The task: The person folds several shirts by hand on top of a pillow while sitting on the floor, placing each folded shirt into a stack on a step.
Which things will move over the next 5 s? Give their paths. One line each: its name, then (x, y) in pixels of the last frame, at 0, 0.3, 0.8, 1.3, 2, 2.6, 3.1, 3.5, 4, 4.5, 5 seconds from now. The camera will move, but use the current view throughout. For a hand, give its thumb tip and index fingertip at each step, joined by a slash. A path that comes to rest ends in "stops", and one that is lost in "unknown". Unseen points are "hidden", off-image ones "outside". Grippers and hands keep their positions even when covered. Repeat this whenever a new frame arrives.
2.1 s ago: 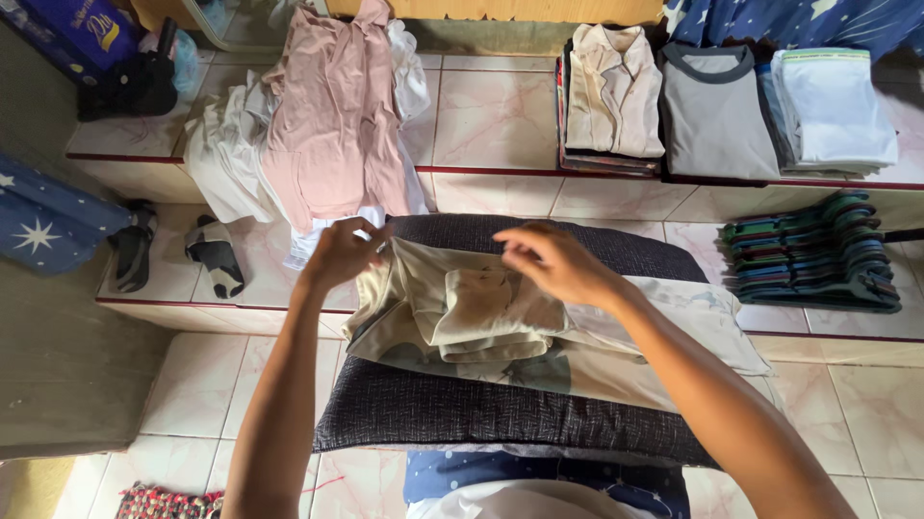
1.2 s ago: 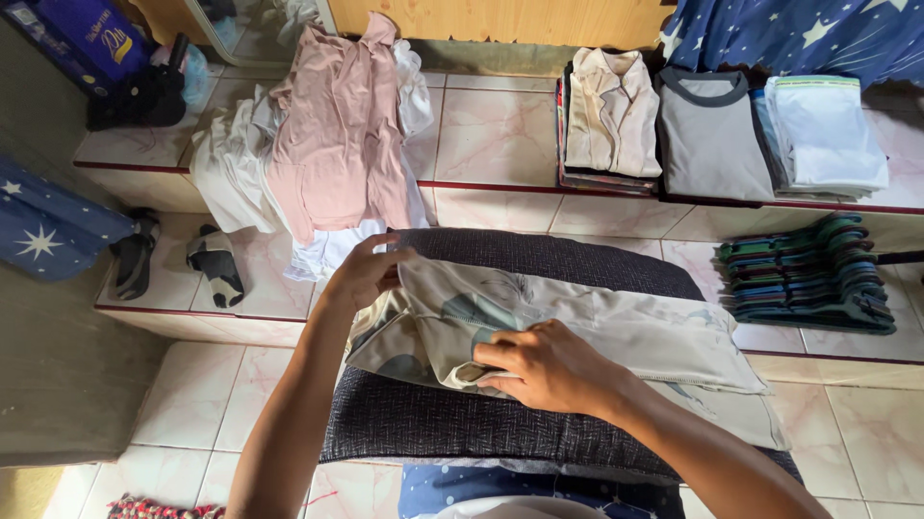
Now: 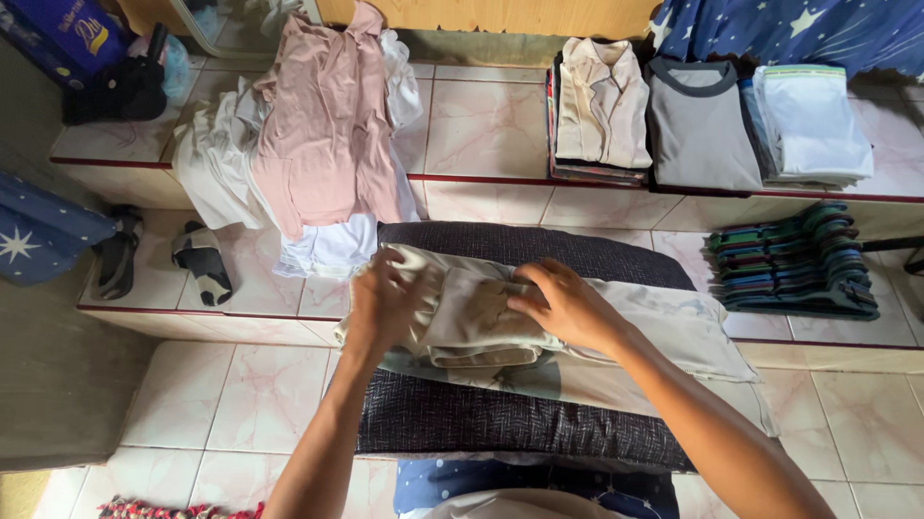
beige and green patterned shirt: (546, 332) (549, 336) (559, 339) (556, 336) (557, 337) (559, 337) (556, 341) (541, 343) (553, 350) (554, 347) (552, 342)
left hand: (425, 272)/(408, 267) (406, 260)/(399, 271) (402, 247)/(376, 244) (407, 254)/(380, 246) (413, 255)/(404, 238) (403, 226)/(393, 215) (504, 292)/(499, 264) (499, 287)/(487, 258) (489, 290)/(481, 259) stops
right hand: (514, 305)/(520, 279) (528, 274)/(534, 268) (529, 272)/(541, 267) (532, 273)/(539, 270) (531, 278)/(541, 278) (568, 256)/(562, 253) (629, 325)/(650, 296) (689, 339)/(713, 340) (744, 368)/(739, 376) (735, 302)/(725, 308) (738, 313)/(739, 351)

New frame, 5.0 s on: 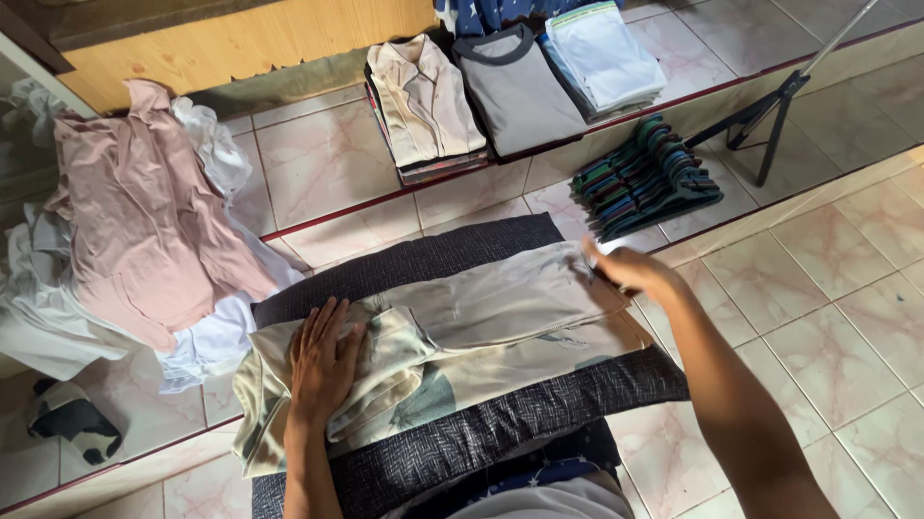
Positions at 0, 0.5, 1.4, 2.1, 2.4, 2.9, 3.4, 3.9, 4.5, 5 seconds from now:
beige and green patterned shirt: (445, 346) (442, 344) (387, 359) (389, 356) (386, 359) (382, 362) (395, 364) (396, 354) (429, 330) (479, 304)
left hand: (357, 328)/(343, 301) (342, 295)/(374, 273) (402, 340)/(387, 292) (402, 347)/(383, 287) (403, 352)/(363, 282) (405, 314)/(388, 282) (424, 300)/(428, 297) (536, 216)/(504, 190) (568, 176)/(535, 161) (598, 185)/(571, 175)
right hand: (586, 245)/(604, 275) (574, 264)/(568, 234) (456, 261)/(463, 261) (449, 259)/(448, 224) (432, 298)/(410, 286) (430, 287)/(424, 271) (465, 241)/(468, 234) (470, 423)/(462, 403) (482, 337)/(472, 285) (555, 290)/(557, 254)

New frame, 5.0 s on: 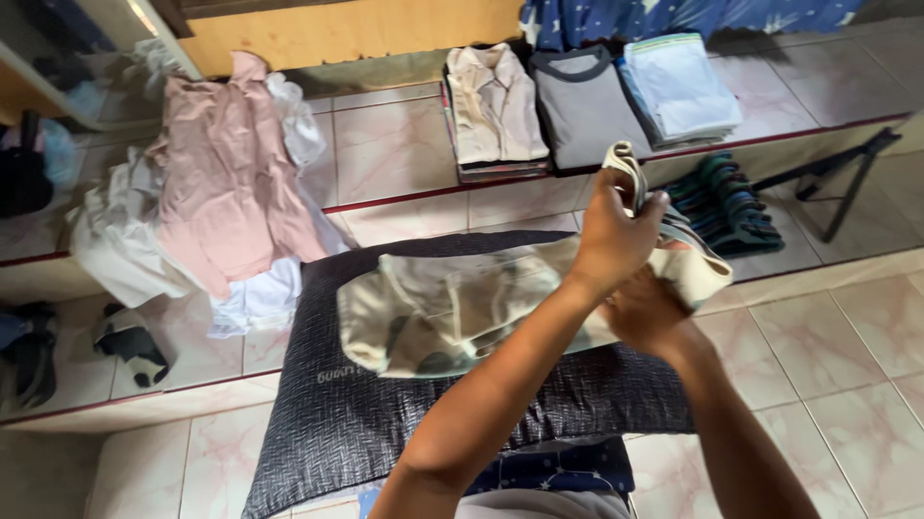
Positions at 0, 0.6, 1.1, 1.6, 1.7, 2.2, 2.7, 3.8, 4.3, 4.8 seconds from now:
beige and green patterned shirt: (520, 296) (496, 266) (473, 292) (470, 295) (470, 296) (483, 295) (479, 306) (451, 290) (484, 309) (479, 311)
left hand: (662, 195)/(636, 183) (451, 194)/(449, 177) (383, 281)/(373, 268) (386, 294)/(360, 273) (386, 293)/(360, 272) (402, 273)/(378, 257) (492, 312)/(474, 276) (347, 284)/(396, 253) (399, 263)/(386, 252) (387, 286)/(393, 282)
right hand: (598, 296)/(605, 263) (516, 284)/(526, 273) (503, 316)/(498, 302) (501, 316)/(495, 300) (504, 321)/(501, 311) (545, 364)/(561, 364) (520, 290)/(540, 255) (550, 330)/(527, 305) (575, 258)/(562, 247) (507, 288)/(504, 286)

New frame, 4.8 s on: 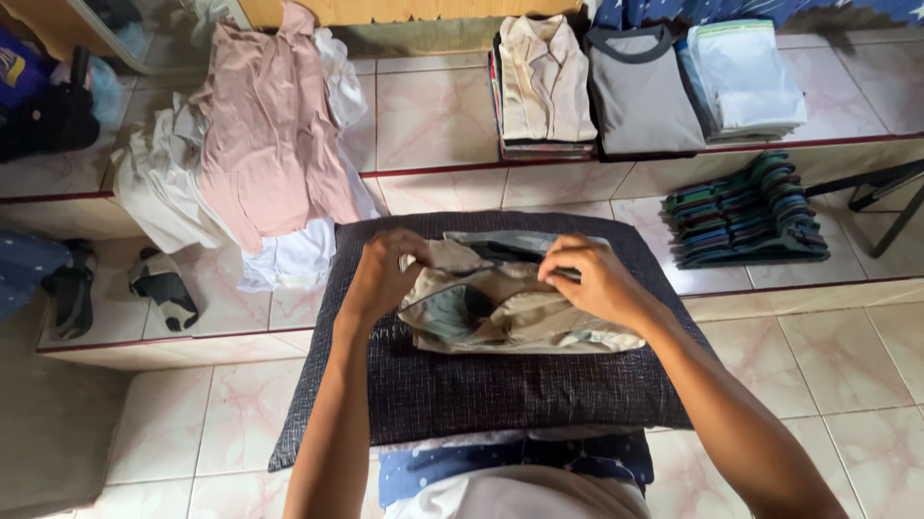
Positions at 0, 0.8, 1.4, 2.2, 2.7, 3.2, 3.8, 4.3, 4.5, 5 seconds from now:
beige and green patterned shirt: (513, 300) (523, 301) (523, 301) (534, 182) (522, 139) (526, 97) (530, 83) (529, 71) stops
left hand: (421, 264)/(427, 261) (424, 285)/(416, 349) (423, 274)/(434, 274) (466, 151)/(489, 137) (448, 84)/(478, 80) (500, 40)/(499, 50) (507, 46)/(504, 44) (566, 66)/(550, 40) (556, 47)/(543, 29) (526, 58)/(518, 55)
right hand: (545, 279)/(542, 277) (567, 251)/(602, 254) (605, 291)/(595, 276) (580, 214)/(581, 202) (540, 186)/(555, 172) (542, 117)/(542, 126) (547, 118)/(551, 127) (552, 81)/(568, 67) (548, 95)/(553, 84) (543, 71)/(548, 72)

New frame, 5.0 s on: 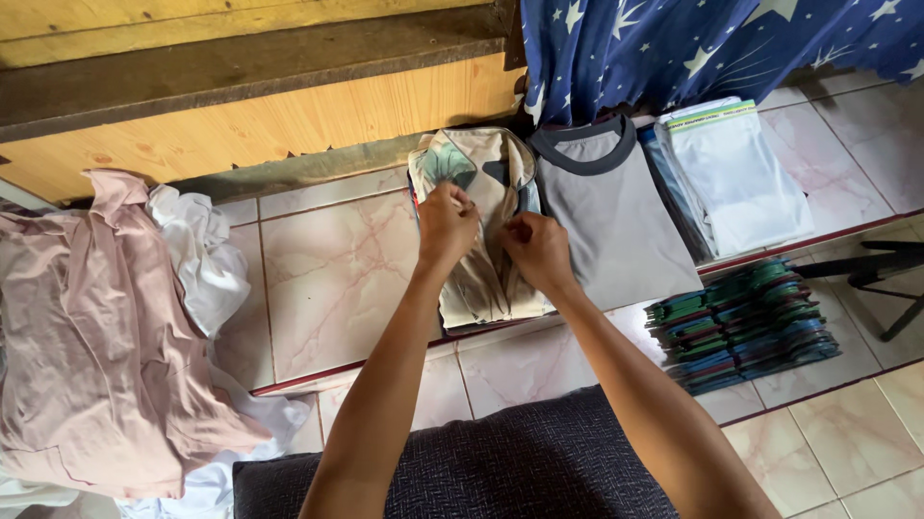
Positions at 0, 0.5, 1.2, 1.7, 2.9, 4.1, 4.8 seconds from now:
beige and green patterned shirt: (482, 223) (478, 220) (469, 218) (479, 211) (467, 215) (502, 223) (502, 223)
left hand: (475, 205)/(464, 201) (485, 221)/(482, 202) (486, 254)/(479, 217) (522, 256)/(470, 209) (443, 276)/(416, 261) (378, 279)/(379, 274) (34, 417)/(44, 413)
right hand: (502, 231)/(509, 228) (502, 239)/(505, 239) (497, 220)/(514, 200) (470, 198)/(487, 161) (418, 180)/(432, 143) (441, 238)/(452, 193) (280, 367)/(284, 313)

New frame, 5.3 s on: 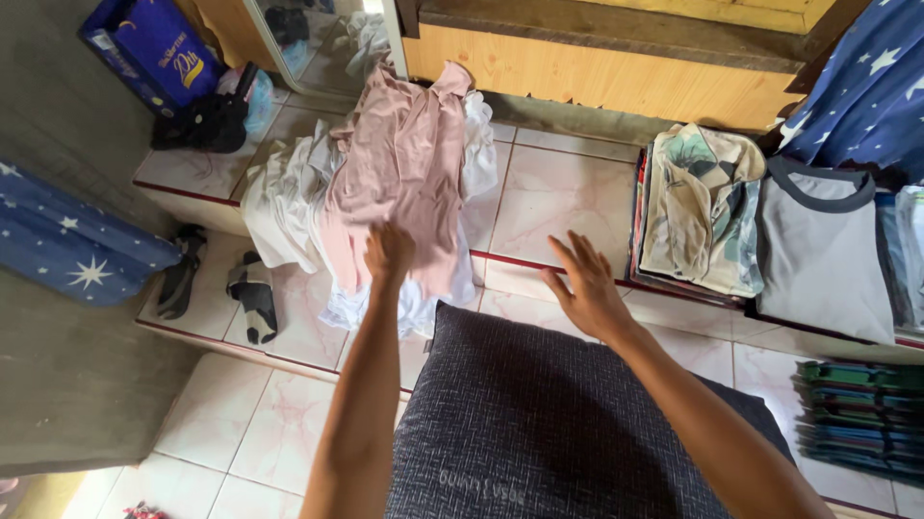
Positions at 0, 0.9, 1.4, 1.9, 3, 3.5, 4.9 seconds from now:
pink shirt: (397, 176) (520, 228) (639, 206) (700, 202) (714, 268) (612, 359) (576, 309)
left hand: (396, 227)/(387, 226) (497, 159)/(480, 140) (651, 196)/(580, 151) (605, 262)/(570, 244) (437, 204)/(294, 139) (565, 350)/(574, 304) (532, 308)/(526, 289)
right hand: (542, 275)/(549, 238) (690, 225)/(686, 190) (834, 63)/(833, 86) unknown

